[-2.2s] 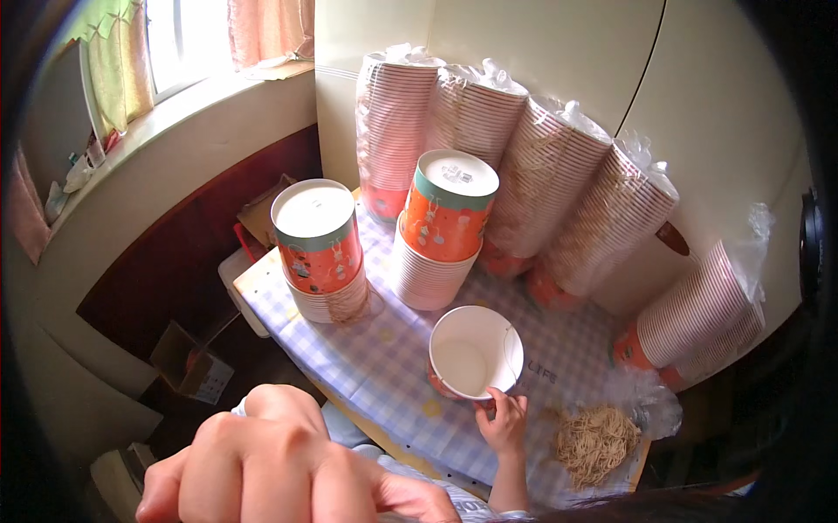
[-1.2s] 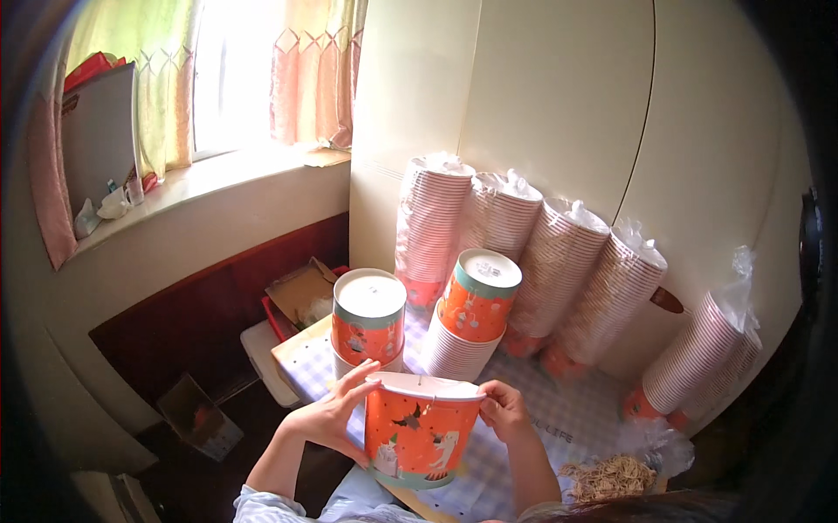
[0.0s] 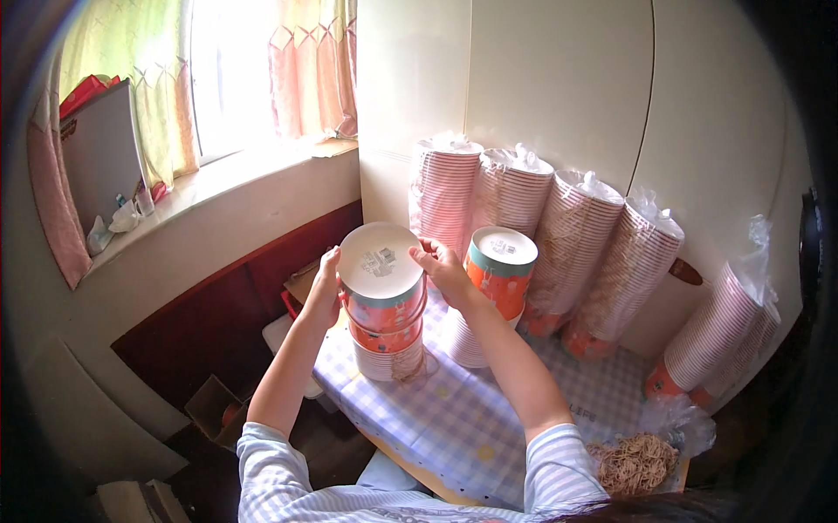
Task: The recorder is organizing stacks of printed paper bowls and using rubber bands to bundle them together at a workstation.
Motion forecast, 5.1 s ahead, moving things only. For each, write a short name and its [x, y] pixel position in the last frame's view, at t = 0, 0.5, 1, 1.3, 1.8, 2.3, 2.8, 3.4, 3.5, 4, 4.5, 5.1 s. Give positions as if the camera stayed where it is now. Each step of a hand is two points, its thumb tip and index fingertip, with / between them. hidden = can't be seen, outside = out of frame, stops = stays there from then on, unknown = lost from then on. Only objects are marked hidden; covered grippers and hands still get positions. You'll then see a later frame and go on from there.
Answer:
orange printed paper bucket: [382, 278] [382, 284] [385, 295] stops
orange printed paper bucket: [500, 272] [500, 272] [500, 272] [500, 272] [500, 272] [500, 272] [500, 272] [505, 273] [502, 273] [504, 268] [512, 212] [508, 408]
left hand: [338, 249]/[348, 250] [379, 316]/[345, 269] [380, 322]/[348, 279] [380, 324]/[349, 283] [380, 327]/[347, 286] [372, 332]/[342, 302] [438, 412]/[434, 394] [495, 288]/[493, 260] [497, 281]/[493, 259] [494, 265]/[492, 246] [479, 229]/[470, 210] [462, 374]/[470, 377]
right hand: [410, 247]/[408, 241] [407, 255]/[406, 244] [405, 278]/[407, 261] [406, 282]/[408, 265] [408, 288]/[411, 270] [436, 413]/[436, 400] [489, 499]/[487, 489] [508, 513]/[507, 506] [506, 514]/[505, 507] [503, 515]/[504, 507] [501, 515]/[503, 507] [498, 522]/[502, 516]

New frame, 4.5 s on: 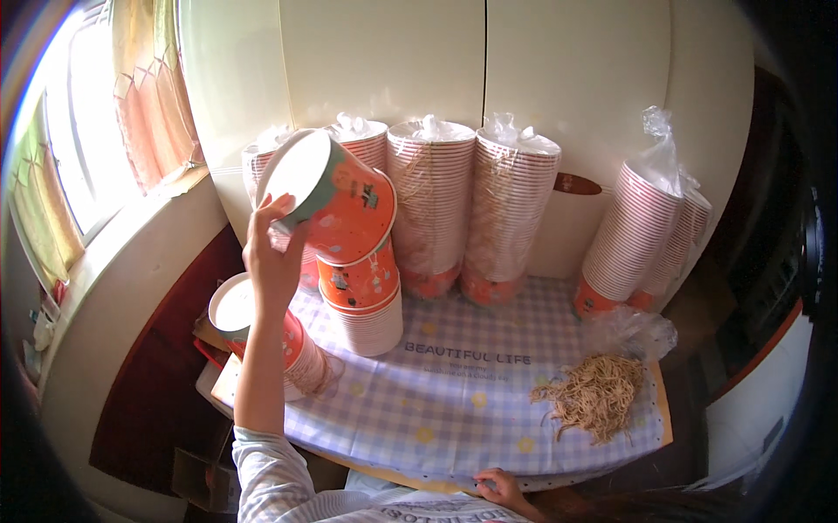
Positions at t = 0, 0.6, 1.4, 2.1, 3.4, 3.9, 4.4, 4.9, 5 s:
orange printed paper bucket: [327, 196] [424, 389] [432, 383] [442, 372] [438, 410] [457, 404] [468, 392] stops
left hand: [302, 226]/[284, 210] [364, 370]/[374, 369] [382, 370]/[378, 358] [428, 409]/[418, 377] [396, 395]/[397, 391] [414, 409]/[411, 404] [437, 432]/[440, 414] [442, 425]/[440, 415] [443, 423]/[438, 415]
right hand: [479, 486]/[478, 477] [479, 495]/[480, 487] [510, 481]/[505, 475] [487, 487]/[483, 480] [487, 484]/[487, 475] [423, 446]/[423, 430] [456, 431]/[455, 416] [453, 436]/[451, 421] [452, 437]/[450, 422]

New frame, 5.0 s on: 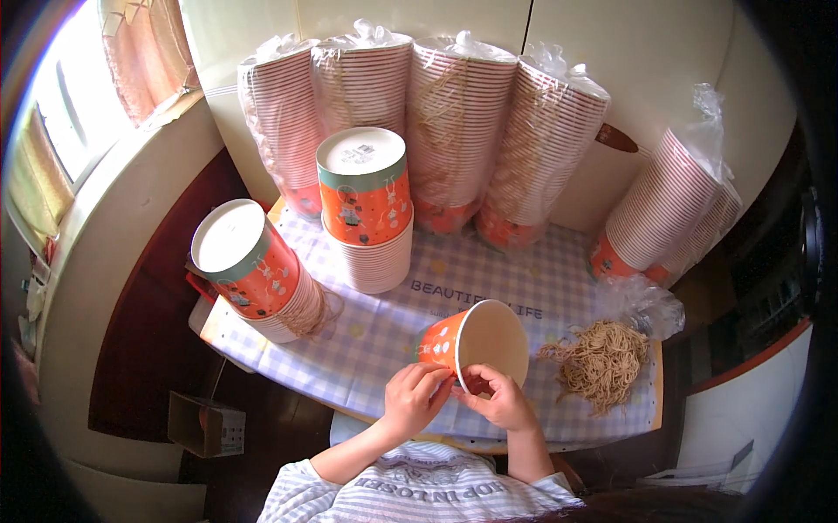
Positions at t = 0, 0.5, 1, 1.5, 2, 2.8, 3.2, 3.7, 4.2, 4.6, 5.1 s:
orange printed paper bucket: [475, 346] [473, 345] [453, 349] [443, 344] [433, 361] [439, 360] [409, 360] [404, 365] [405, 364] [409, 366] [429, 366]
piece of tan twine: hidden hidden hidden hidden hidden [504, 387] [465, 388] [448, 386] [449, 388] [450, 389] [465, 391]
left hand: [449, 381]/[446, 372] [419, 368]/[415, 358] [373, 357]/[374, 349] [393, 361]/[381, 333] [376, 344]/[385, 321] [457, 409]/[462, 391] [414, 412]/[418, 405] [410, 417]/[415, 409] [412, 417]/[416, 408] [421, 420]/[427, 412] [443, 409]/[441, 402]
right hand: [457, 396]/[457, 379] [445, 392]/[450, 377] [400, 393]/[406, 378] [513, 386]/[510, 375] [550, 379]/[550, 378] [496, 386]/[501, 380] [472, 390]/[475, 382] [452, 387]/[458, 380] unknown

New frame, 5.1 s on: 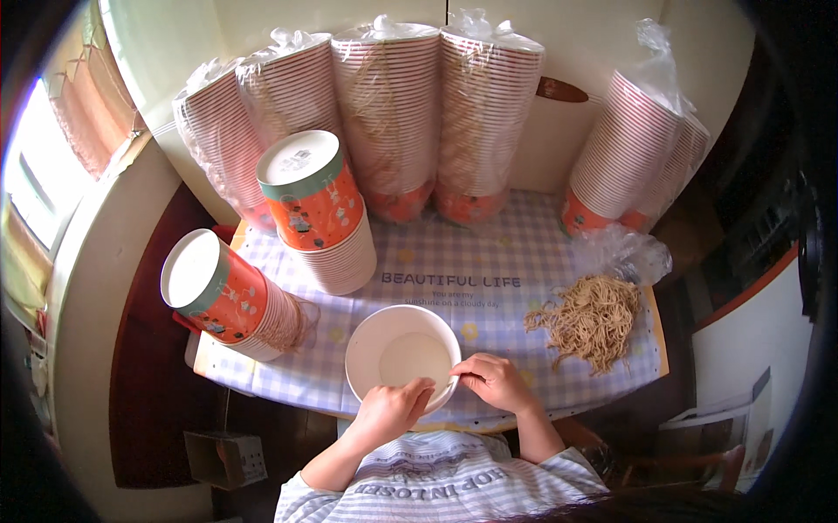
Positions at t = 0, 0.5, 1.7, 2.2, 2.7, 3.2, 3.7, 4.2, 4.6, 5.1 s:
piece of tan twine: [452, 375] [454, 377] [455, 365] [480, 357] [487, 351] [489, 349] [482, 342] [482, 345] [477, 343] [468, 356]
left hand: [433, 398]/[430, 391] [451, 381]/[438, 383] [448, 380]/[449, 375] [479, 361]/[478, 360] [472, 352]/[479, 350] [475, 347]/[482, 345] [476, 351]/[479, 350] [476, 347]/[477, 348] [469, 345]/[469, 348] [463, 360]/[462, 351]
right hand: [458, 379]/[453, 369] [459, 381]/[456, 371] [458, 379]/[456, 354] [459, 372]/[460, 352] [494, 374]/[497, 349] [496, 352]/[496, 343] [492, 334]/[489, 330] [479, 358]/[487, 350] [477, 365]/[482, 359] [467, 365]/[480, 351]

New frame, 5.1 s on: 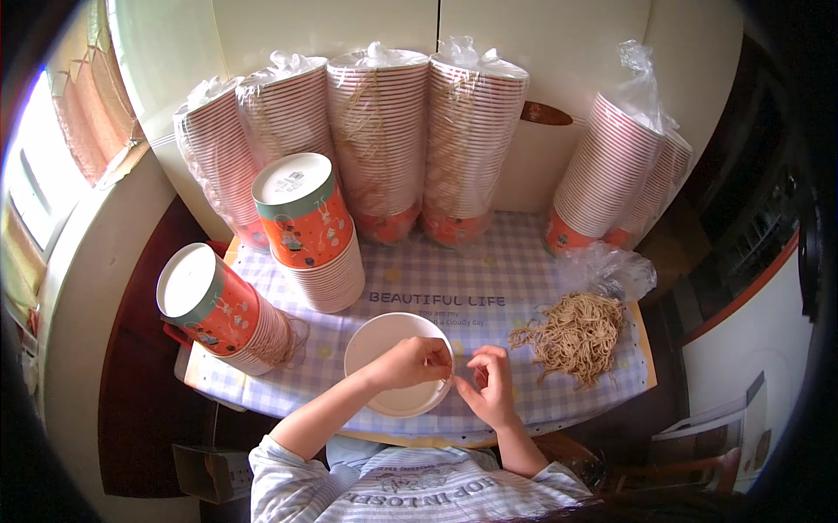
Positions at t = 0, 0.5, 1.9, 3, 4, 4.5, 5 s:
left hand: [448, 375]/[448, 366] [446, 368]/[442, 358] [444, 377]/[443, 371] [445, 381]/[440, 376] [447, 380]/[449, 380] stops

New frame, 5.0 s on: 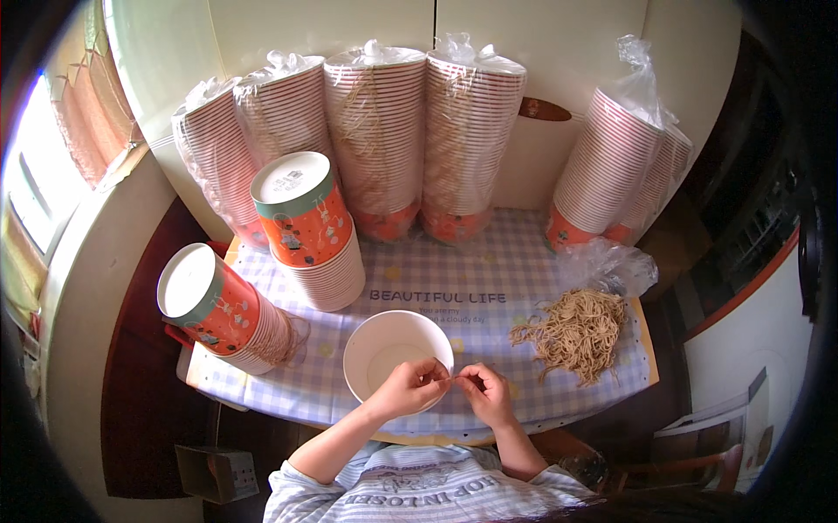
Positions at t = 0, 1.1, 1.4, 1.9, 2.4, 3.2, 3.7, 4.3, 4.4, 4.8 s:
orange printed paper bucket: [398, 362] [398, 362] [398, 362] [404, 361] [385, 338] stops
piece of tan twine: [453, 378] [448, 383] [450, 384] [451, 387] [432, 404] [417, 408] [419, 404] [416, 410] stops
left hand: [449, 383]/[446, 380] [437, 372]/[434, 370] [436, 373]/[435, 371] [443, 397]/[438, 380] [378, 391]/[380, 383] [412, 413]/[416, 412] [417, 406]/[422, 407] [410, 397]/[413, 399] [409, 393]/[412, 395] [409, 387]/[412, 389]
right hand: [456, 379]/[459, 374] [457, 391]/[460, 389] [457, 396]/[458, 394] [458, 396]/[460, 393] [440, 417]/[436, 412] [419, 429]/[415, 431] [427, 426]/[424, 427] [428, 435]/[423, 435] stops

